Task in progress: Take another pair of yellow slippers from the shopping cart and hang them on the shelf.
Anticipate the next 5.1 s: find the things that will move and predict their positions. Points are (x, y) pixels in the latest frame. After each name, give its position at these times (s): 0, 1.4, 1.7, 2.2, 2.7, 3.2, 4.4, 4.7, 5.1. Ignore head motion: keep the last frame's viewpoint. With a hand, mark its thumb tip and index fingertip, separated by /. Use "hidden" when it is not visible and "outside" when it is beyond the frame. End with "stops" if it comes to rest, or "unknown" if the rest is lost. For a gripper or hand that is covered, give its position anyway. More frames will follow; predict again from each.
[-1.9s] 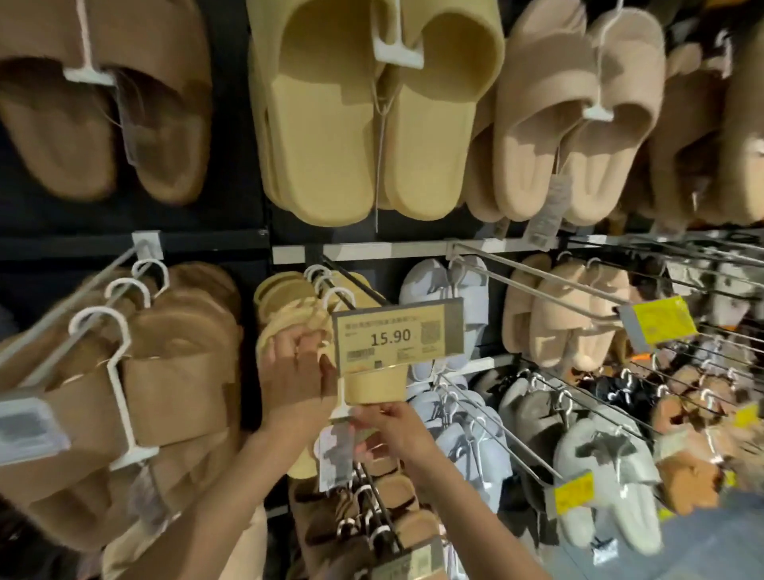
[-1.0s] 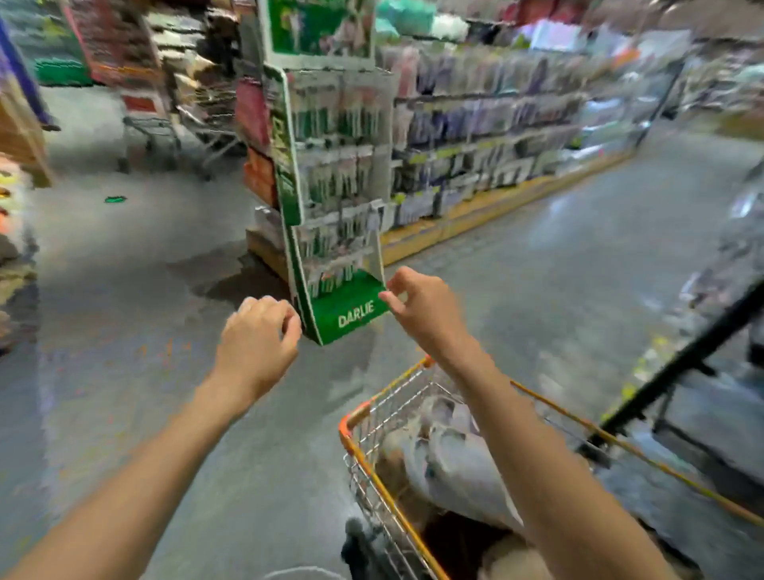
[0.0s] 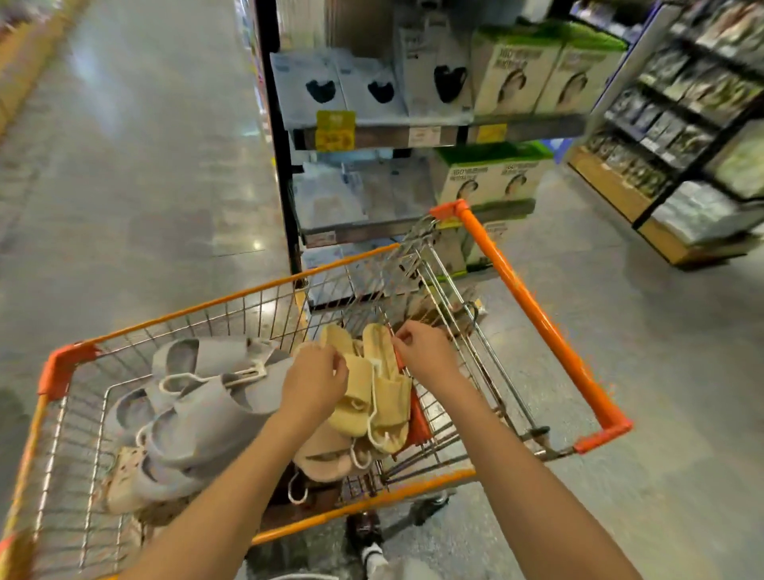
yellow slippers pair: (365, 389) (356, 421) (355, 423) (328, 407) outside hidden hidden hidden hidden
left hand: (340, 356)/(339, 369) (381, 459)/(362, 460) (373, 474)/(374, 476) (317, 387)/(314, 377) outside unknown
right hand: (393, 333)/(398, 343) (386, 407)/(367, 383) (389, 407)/(371, 401) (360, 380)/(356, 388) (56, 450)/(35, 454) unknown

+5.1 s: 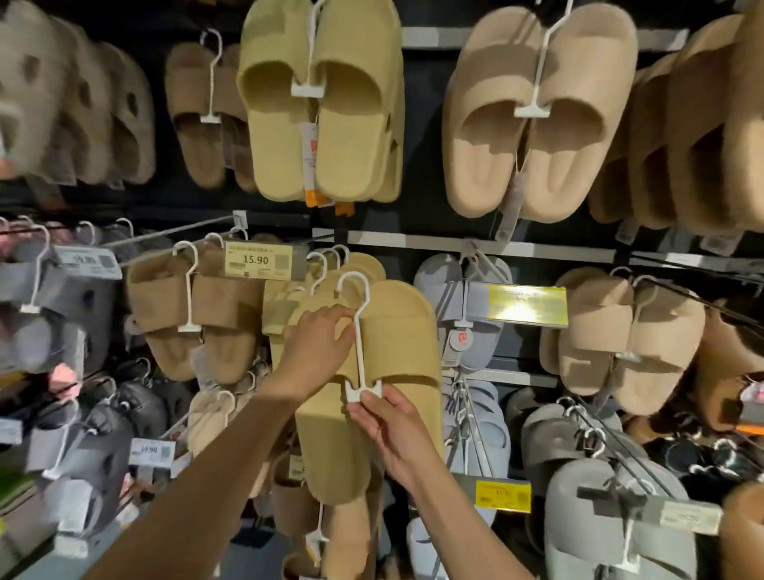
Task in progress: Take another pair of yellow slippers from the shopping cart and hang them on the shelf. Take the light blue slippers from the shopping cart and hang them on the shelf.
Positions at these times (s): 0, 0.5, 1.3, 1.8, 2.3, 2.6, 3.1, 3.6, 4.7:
yellow slippers pair: (362, 377) (302, 328) (298, 340) (368, 329) stops
left hand: (351, 323)/(356, 312) (304, 293)/(303, 293) (309, 309)/(302, 307) (624, 467)/(609, 475) outside unknown
right hand: (358, 398)/(365, 395) (302, 350)/(308, 351) (311, 367)/(313, 370) (659, 524)/(668, 523) unknown

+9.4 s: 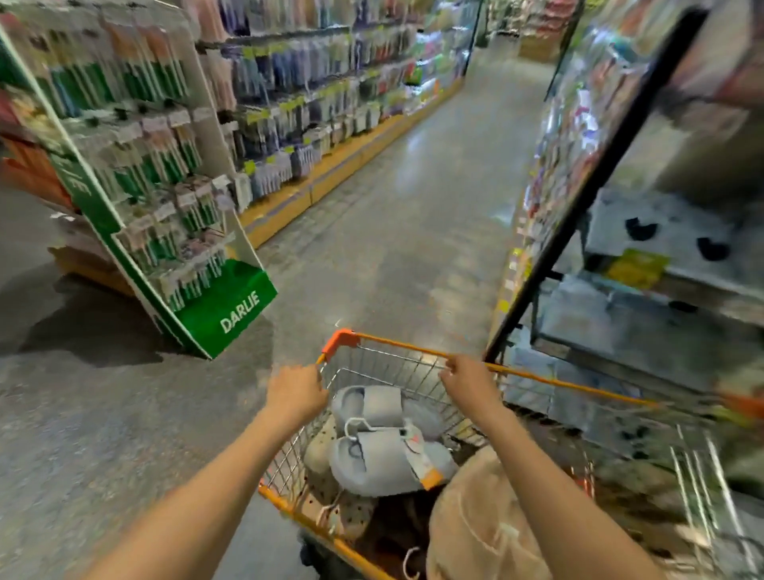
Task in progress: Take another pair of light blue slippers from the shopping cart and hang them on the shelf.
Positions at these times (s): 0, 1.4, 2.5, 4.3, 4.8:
light blue slippers pair: (384, 440) (364, 428) outside hidden hidden
left hand: (318, 382)/(314, 382) (347, 420)/(346, 423) outside unknown
right hand: (443, 370)/(446, 373) (382, 436)/(389, 429) outside unknown

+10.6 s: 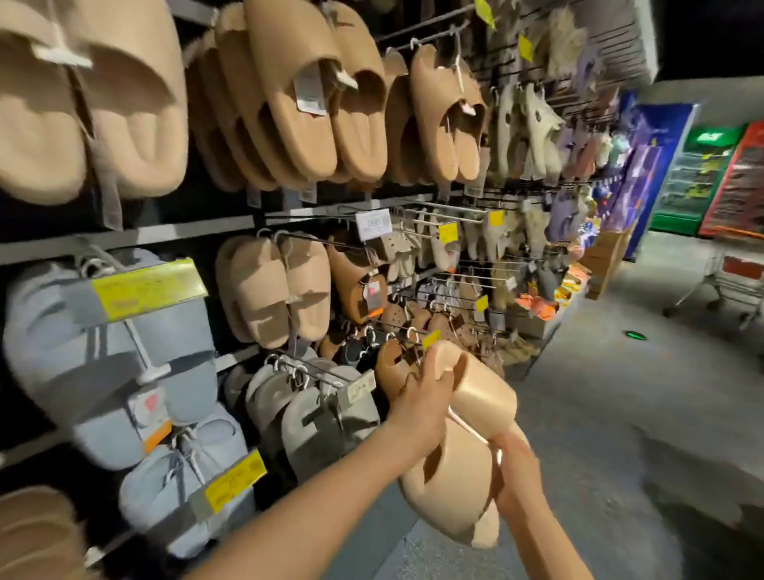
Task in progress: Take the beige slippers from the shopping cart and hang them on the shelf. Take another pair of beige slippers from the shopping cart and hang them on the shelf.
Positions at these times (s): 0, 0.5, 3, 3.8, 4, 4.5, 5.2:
beige slippers pair: (466, 442) (440, 364) (310, 280) (320, 293) (320, 293) hidden hidden
left hand: (433, 398)/(451, 377) (430, 288)/(432, 287) (281, 236)/(287, 237) (253, 309)/(236, 299) (242, 396)/(227, 394) unknown
right hand: (487, 442)/(483, 438) (463, 379)/(469, 377) (318, 296)/(323, 295) (299, 300)/(313, 315) (270, 386)/(263, 381) outside unknown

